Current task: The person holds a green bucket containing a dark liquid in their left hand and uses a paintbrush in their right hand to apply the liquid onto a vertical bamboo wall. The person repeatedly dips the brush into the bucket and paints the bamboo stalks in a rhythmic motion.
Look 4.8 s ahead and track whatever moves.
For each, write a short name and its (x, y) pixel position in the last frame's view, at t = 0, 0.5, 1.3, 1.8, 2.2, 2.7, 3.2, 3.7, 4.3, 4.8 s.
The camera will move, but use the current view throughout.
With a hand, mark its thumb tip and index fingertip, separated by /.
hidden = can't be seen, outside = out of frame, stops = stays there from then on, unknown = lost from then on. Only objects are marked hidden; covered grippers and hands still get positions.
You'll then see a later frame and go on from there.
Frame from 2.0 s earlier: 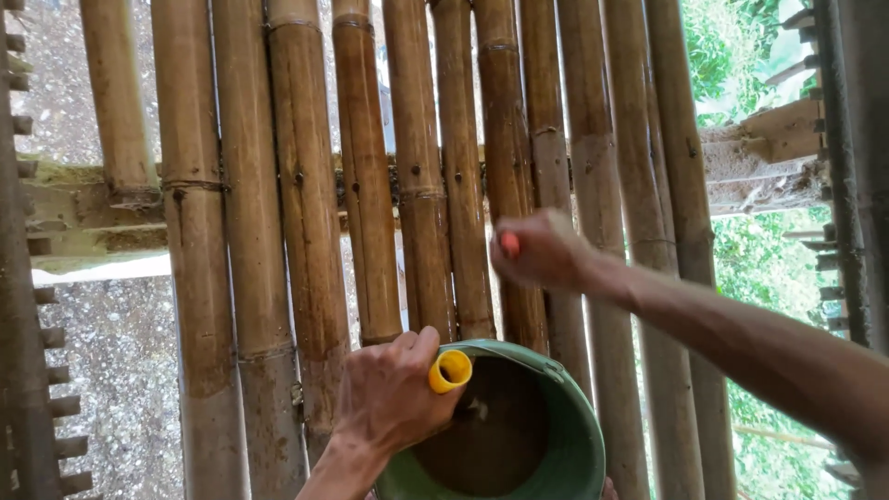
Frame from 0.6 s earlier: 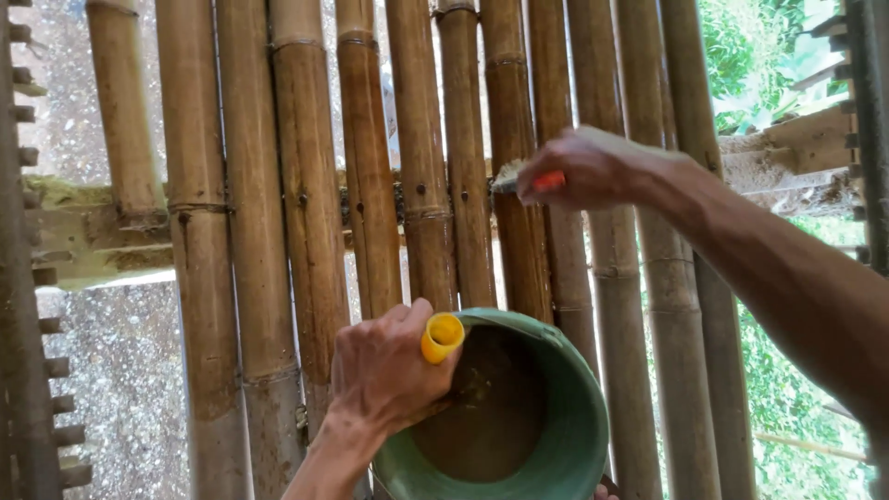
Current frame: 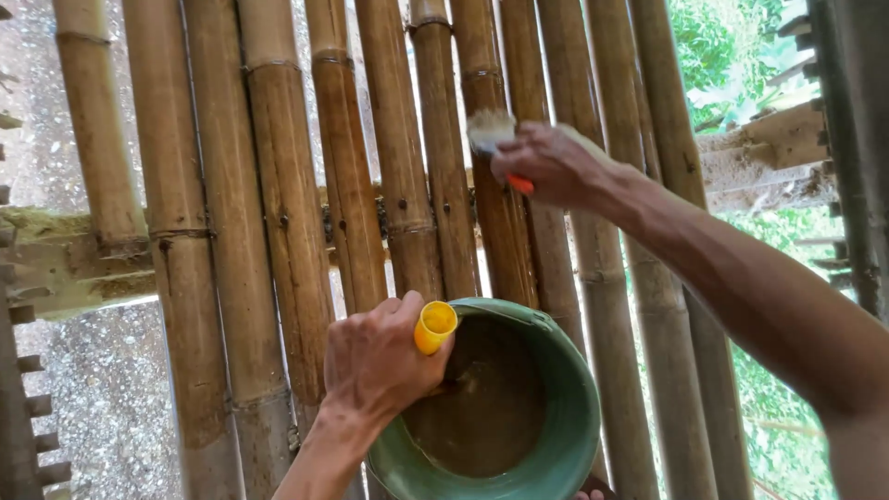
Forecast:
green bucket with yellow handle: (481, 406) (487, 401) (483, 404) (480, 412) (475, 421) (491, 466) (510, 463) (515, 422) (519, 422) (513, 441)
paintbrush with orange-red handle: (501, 153) (506, 118) (547, 215) (532, 214) (613, 284) (539, 427) (674, 323) (516, 120) (538, 196) (518, 215)
left hand: (454, 322)/(416, 339) (466, 324)/(418, 338) (457, 325)/(416, 335) (456, 326)/(409, 341) (446, 332)/(407, 339) (476, 366)/(436, 357) (512, 371)/(470, 357) (512, 350)/(472, 350) (519, 353)/(473, 359) (517, 359)/(474, 355)
right hand: (521, 170)/(511, 177) (514, 137)/(507, 148) (550, 236)/(544, 241) (532, 235)/(528, 242) (608, 288)/(593, 294) (530, 447)/(527, 427) (682, 321)/(654, 315) (526, 117)/(509, 128) (550, 208)/(538, 212) (527, 223)/(524, 235)

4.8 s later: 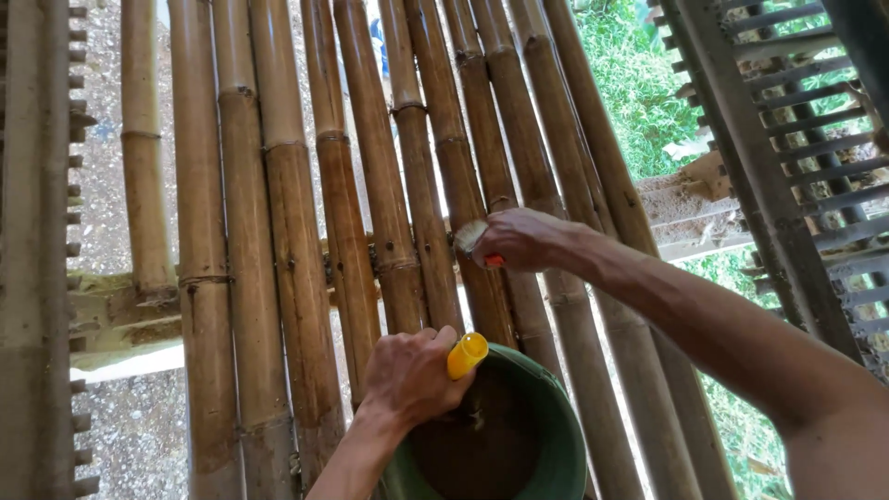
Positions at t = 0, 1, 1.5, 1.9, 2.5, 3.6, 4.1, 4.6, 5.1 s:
green bucket with yellow handle: (481, 433) (477, 461) (481, 491) outside (521, 482) (527, 476) (525, 485) (525, 489) outside
paintbrush with orange-red handle: (481, 247) (524, 341) (575, 453) (532, 460) (579, 314) (549, 315) (509, 185) (578, 346) outside
left hand: (480, 362)/(444, 361) (472, 379)/(439, 367) (459, 405)/(426, 401) (491, 412)/(458, 395) (536, 408)/(500, 391) (534, 402)/(500, 396) (529, 414)/(497, 389) (532, 412)/(502, 388) (521, 413)/(498, 388)
right hand: (488, 253)/(487, 263) (536, 355)/(531, 355) (573, 465)/(546, 459) (540, 480)/(536, 471) (586, 319)/(572, 317) (559, 324)/(538, 329) (502, 200)/(499, 196) (587, 365)/(578, 365) outside

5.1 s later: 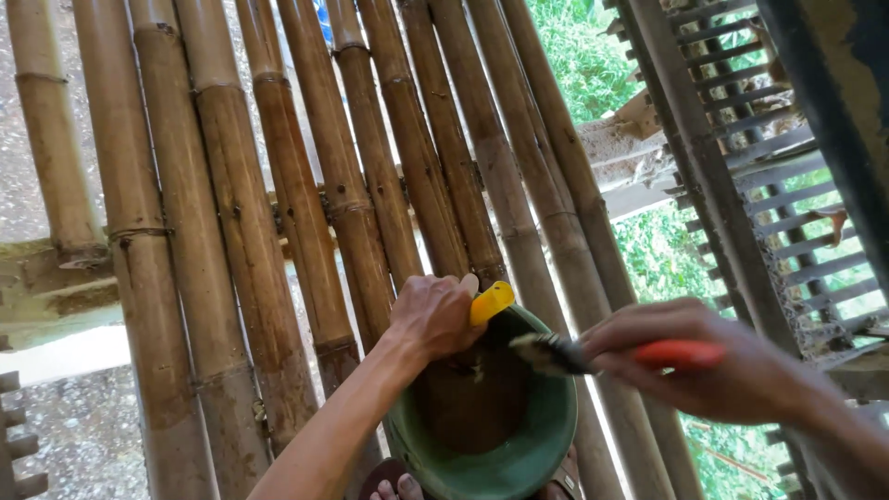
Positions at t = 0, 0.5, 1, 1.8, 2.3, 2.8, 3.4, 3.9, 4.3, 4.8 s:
green bucket with yellow handle: (479, 406) (476, 400) (465, 343) (468, 326) (466, 329) (465, 330) (467, 327) (466, 326) (468, 322) (464, 310)
paintbrush with orange-red handle: (608, 356) (563, 334) (532, 209) (496, 214) (488, 117) (526, 244) (483, 169) (465, 146) (504, 225) (449, 88)
left hand: (481, 323)/(459, 304) (460, 324)/(434, 315) (456, 265)/(429, 255) (455, 268)/(429, 254) (461, 261)/(422, 265) (453, 270)/(427, 255) (461, 259)/(426, 257) (460, 261)/(424, 257) (461, 257)/(428, 253) (457, 250)/(422, 261)
right hand: (611, 369)/(577, 357) (562, 344)/(539, 342) (533, 221)/(529, 216) (503, 232)/(497, 232) (484, 127)/(483, 138) (533, 264)/(533, 270) (483, 187)/(482, 192) (461, 173)/(459, 177) (498, 238)/(495, 251) (441, 99)/(438, 109)

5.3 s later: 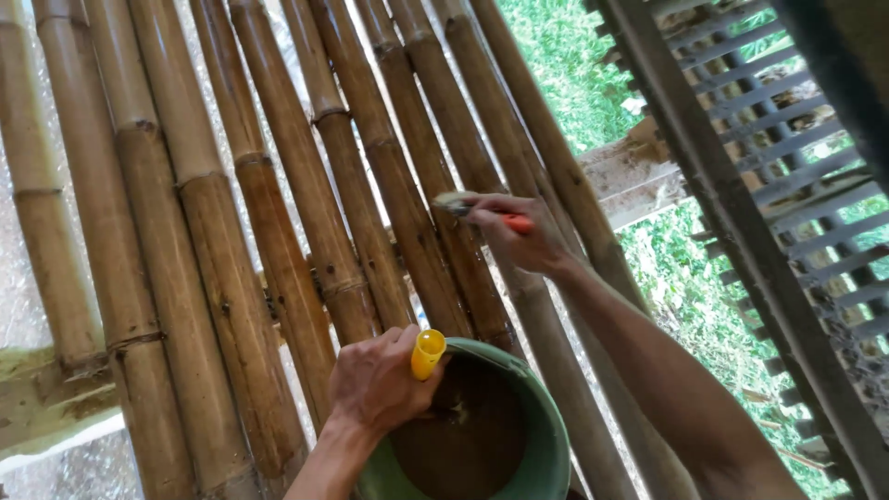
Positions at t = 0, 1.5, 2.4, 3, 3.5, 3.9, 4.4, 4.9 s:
green bucket with yellow handle: (463, 431) (463, 448) outside (475, 499) (477, 490) (478, 489) (482, 483) (479, 491)
paintbrush with orange-red handle: (481, 212) (564, 329) (531, 498) (474, 251) (512, 298) (496, 286) (509, 298) (596, 367)
left hand: (448, 356)/(413, 362) (446, 371)/(414, 357) (417, 431)/(390, 451) (414, 433)/(388, 456) (419, 433)/(387, 452) (427, 423)/(393, 450) (470, 407)/(436, 391) (467, 408)/(431, 392)
right hand: (478, 215)/(464, 218) (563, 325)/(551, 339) outside (471, 261)/(461, 255) (511, 296)/(497, 296) (500, 294)/(486, 292) (507, 301)/(497, 300) (602, 369)/(586, 380)

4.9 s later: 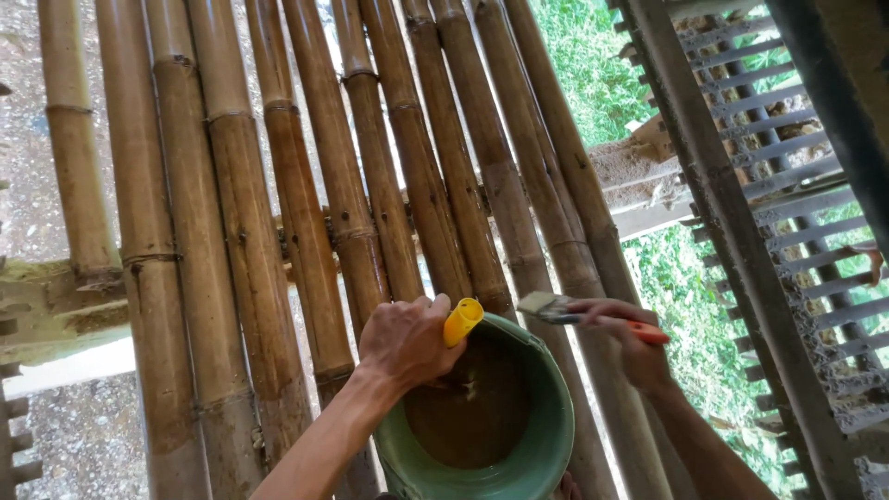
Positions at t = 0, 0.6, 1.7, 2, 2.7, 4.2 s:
green bucket with yellow handle: (472, 412) (462, 430) (459, 421) (461, 415) (462, 409) (464, 403)
paintbrush with orange-red handle: (589, 317) (510, 411) (524, 240) (544, 228) (506, 162) (494, 109)
right hand: (594, 318)/(578, 328) (500, 430)/(516, 434) (515, 243)/(513, 247) (546, 223)/(535, 235) (492, 167)/(491, 170) (490, 94)/(488, 107)

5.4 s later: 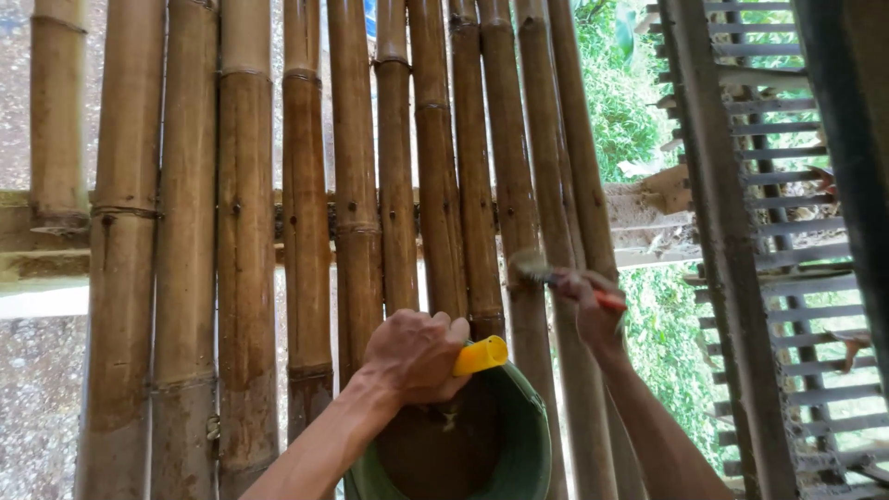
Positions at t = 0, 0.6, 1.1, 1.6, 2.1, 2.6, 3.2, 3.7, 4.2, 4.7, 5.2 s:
green bucket with yellow handle: (447, 439) (443, 452) (445, 461) (448, 461) (456, 449) (472, 417) (470, 426) stops
paintbrush with orange-red handle: (567, 282) (545, 345) (656, 491) (541, 485) (646, 354) (570, 295) (602, 271) (611, 255) (621, 342) (614, 315) (621, 240)
left hand: (469, 375)/(443, 352) (466, 377)/(439, 351) (476, 363)/(440, 362) (487, 363)/(452, 353) (489, 374)/(461, 349) (472, 348)/(444, 336) (474, 348)/(443, 337) (480, 349)/(445, 338) stops
right hand: (572, 279)/(560, 289) (538, 358)/(529, 359) outside outside (676, 366)/(656, 370) (557, 305)/(555, 310) (600, 277)/(590, 283) (612, 236)/(598, 254) (631, 334)/(614, 349) (619, 309)/(606, 313) (620, 225)/(602, 236)

